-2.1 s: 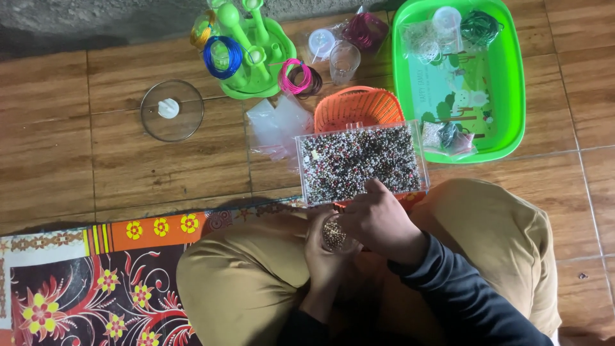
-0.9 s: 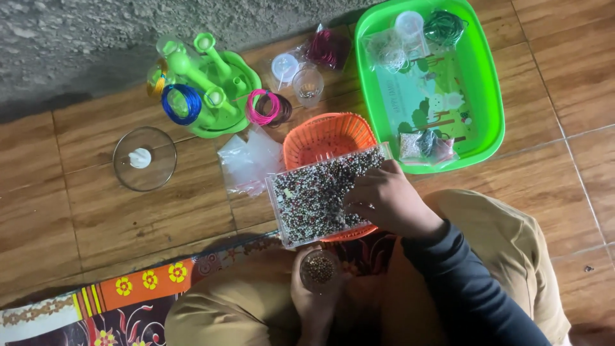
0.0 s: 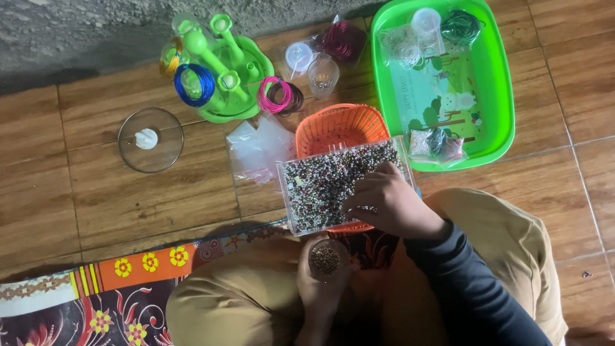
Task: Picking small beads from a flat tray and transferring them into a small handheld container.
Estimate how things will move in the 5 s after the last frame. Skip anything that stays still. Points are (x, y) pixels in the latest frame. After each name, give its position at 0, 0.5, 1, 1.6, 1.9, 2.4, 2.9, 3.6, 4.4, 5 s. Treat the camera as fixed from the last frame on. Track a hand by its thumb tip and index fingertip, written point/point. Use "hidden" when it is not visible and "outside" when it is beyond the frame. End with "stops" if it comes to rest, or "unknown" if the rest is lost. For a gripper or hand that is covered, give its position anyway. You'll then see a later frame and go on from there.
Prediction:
right hand: (351, 213)/(347, 211) (350, 216)/(346, 211) (349, 215)/(346, 212) (341, 218)/(339, 209) (343, 219)/(338, 215) (372, 197)/(373, 194) (358, 201)/(357, 198) (363, 201)/(361, 198) (360, 205)/(358, 201) (374, 205)/(370, 203)

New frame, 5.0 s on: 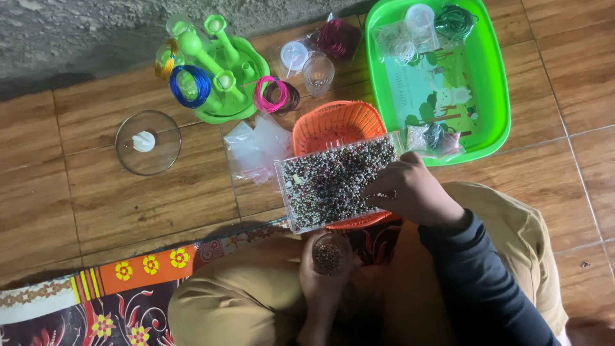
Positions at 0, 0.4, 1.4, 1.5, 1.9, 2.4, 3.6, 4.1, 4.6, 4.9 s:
right hand: (372, 202)/(367, 200) (373, 202)/(370, 199) (355, 251)/(346, 244) (359, 247)/(351, 241) (376, 189)/(374, 180) (373, 191)/(369, 186) (396, 151)/(394, 148) (400, 166)/(399, 163) (404, 178)/(400, 176) (362, 206)/(360, 204)

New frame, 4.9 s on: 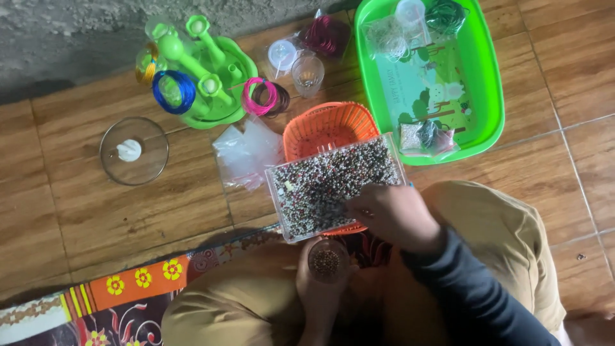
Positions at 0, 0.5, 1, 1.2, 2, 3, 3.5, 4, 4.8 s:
small clear plastic cup of gold beads: (328, 260) (327, 261) (324, 260) (324, 257) (323, 261) (322, 258) (324, 258) (323, 269) outside
left hand: (355, 270)/(321, 238) (353, 270)/(324, 240) (353, 269)/(323, 239) (352, 267)/(322, 237) (353, 271)/(329, 245) (349, 267)/(321, 238) (347, 262)/(321, 239) (354, 295)/(326, 244) outside/(409, 305)
right hand: (352, 212)/(351, 210) (374, 204)/(370, 203) (338, 183)/(340, 179) (356, 192)/(357, 190) (330, 182)/(324, 176) (323, 187)/(321, 184) (328, 193)/(325, 190) (345, 266)/(339, 258) outside

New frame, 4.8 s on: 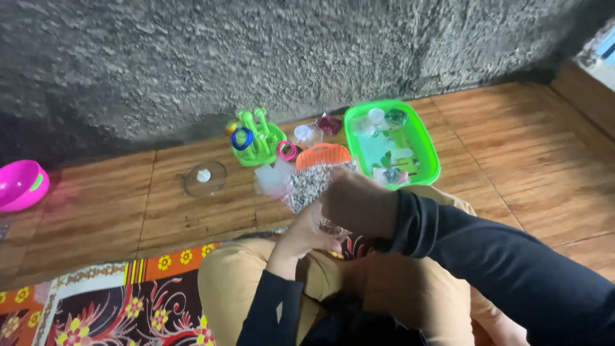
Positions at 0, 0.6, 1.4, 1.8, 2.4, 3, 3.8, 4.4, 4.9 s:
small clear plastic cup of gold beads: (332, 226) (328, 243) (313, 246) (308, 235) (308, 232) (309, 233) (309, 230) stops
left hand: (342, 256)/(345, 205) (338, 265)/(332, 216) (326, 264)/(318, 234) (326, 245)/(309, 222) (325, 242)/(306, 218) (326, 244)/(308, 220) (326, 240)/(307, 216) stops
right hand: (329, 204)/(337, 209) (324, 231)/(333, 234) (332, 192)/(329, 185) (313, 193)/(310, 189) (315, 192)/(312, 186) (316, 193)/(313, 188) (317, 192)/(314, 184) (317, 193)/(313, 185) (322, 208)/(320, 204)

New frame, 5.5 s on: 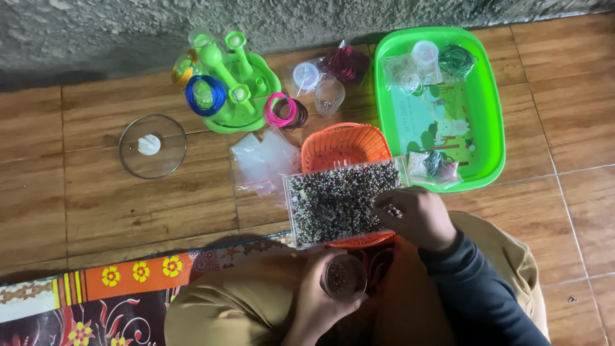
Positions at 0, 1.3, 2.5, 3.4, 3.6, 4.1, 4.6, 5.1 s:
right hand: (379, 212)/(378, 205) (363, 228)/(360, 219) (355, 218)/(350, 208) (359, 222)/(354, 211) (356, 223)/(352, 213) (383, 222)/(377, 212) (368, 224)/(367, 217) (373, 226)/(369, 217)

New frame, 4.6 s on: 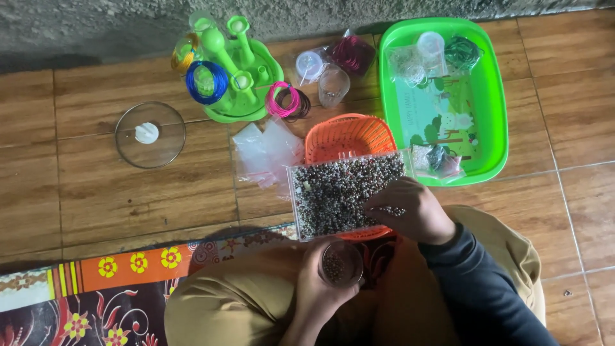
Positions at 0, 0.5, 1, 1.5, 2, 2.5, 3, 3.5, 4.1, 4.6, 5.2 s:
right hand: (369, 216)/(369, 208) (374, 218)/(370, 209) (375, 209)/(372, 202) (375, 220)/(371, 212) (399, 195)/(399, 187) (383, 209)/(381, 204) (383, 210)/(379, 202) (389, 235)/(387, 227) (388, 205)/(385, 198) (393, 206)/(389, 196) (386, 202)/(383, 196)

